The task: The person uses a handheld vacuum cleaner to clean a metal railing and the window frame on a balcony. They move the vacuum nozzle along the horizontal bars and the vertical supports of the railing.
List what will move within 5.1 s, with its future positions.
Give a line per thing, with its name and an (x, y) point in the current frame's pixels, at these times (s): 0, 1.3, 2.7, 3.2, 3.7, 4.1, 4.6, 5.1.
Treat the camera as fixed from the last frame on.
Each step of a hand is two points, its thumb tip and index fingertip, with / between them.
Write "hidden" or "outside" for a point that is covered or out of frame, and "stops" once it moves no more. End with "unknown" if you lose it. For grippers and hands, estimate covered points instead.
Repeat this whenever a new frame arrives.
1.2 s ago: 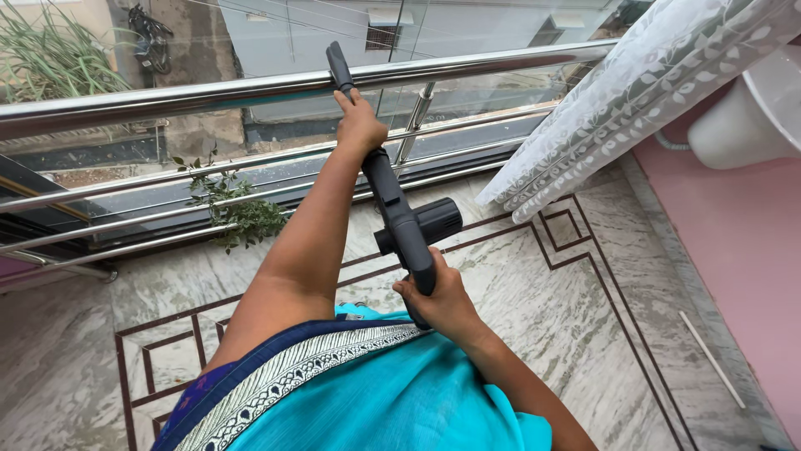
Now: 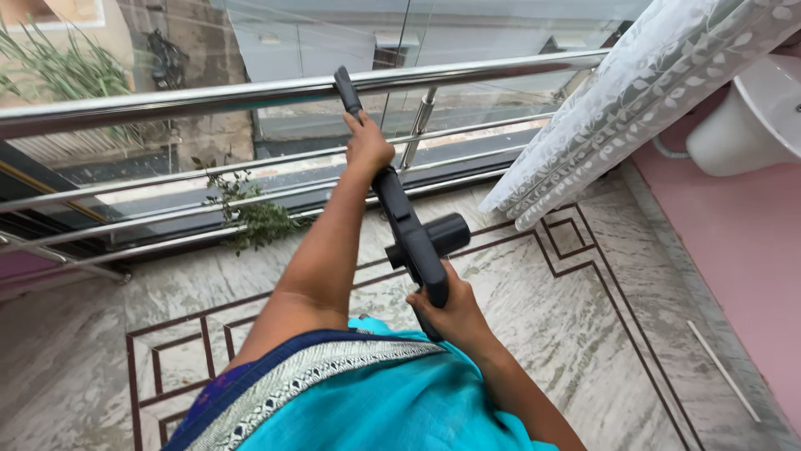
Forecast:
black handheld vacuum cleaner: (404, 225) (424, 218) (376, 226) (389, 229) (363, 235) (326, 229) (312, 230) (323, 237)
left hand: (383, 148)/(358, 110) (391, 144)/(354, 110) (358, 145)/(322, 104) (375, 153)/(340, 113) (357, 155)/(324, 113) (318, 145)/(282, 104) (304, 152)/(262, 113) (322, 153)/(282, 113)
right hand: (410, 299)/(425, 280) (442, 285)/(449, 256) (365, 294)/(377, 271) (375, 303)/(389, 278) (338, 307)/(353, 289) (301, 305)/(317, 281) (291, 311)/(306, 287) (290, 320)/(310, 295)

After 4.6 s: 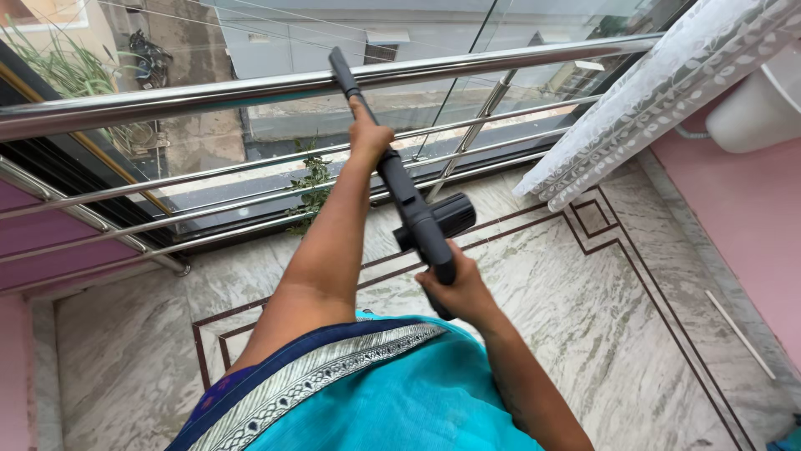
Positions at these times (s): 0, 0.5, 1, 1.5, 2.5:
black handheld vacuum cleaner: (412, 207) (425, 212) (431, 209) (431, 215) (414, 217)
left hand: (388, 136)/(347, 99) (406, 136)/(366, 98) (409, 136)/(365, 97) (415, 143)/(371, 104) (389, 146)/(343, 110)
right hand: (417, 277)/(427, 256) (423, 284)/(438, 261) (436, 284)/(445, 252) (432, 288)/(443, 254) (425, 295)/(435, 273)

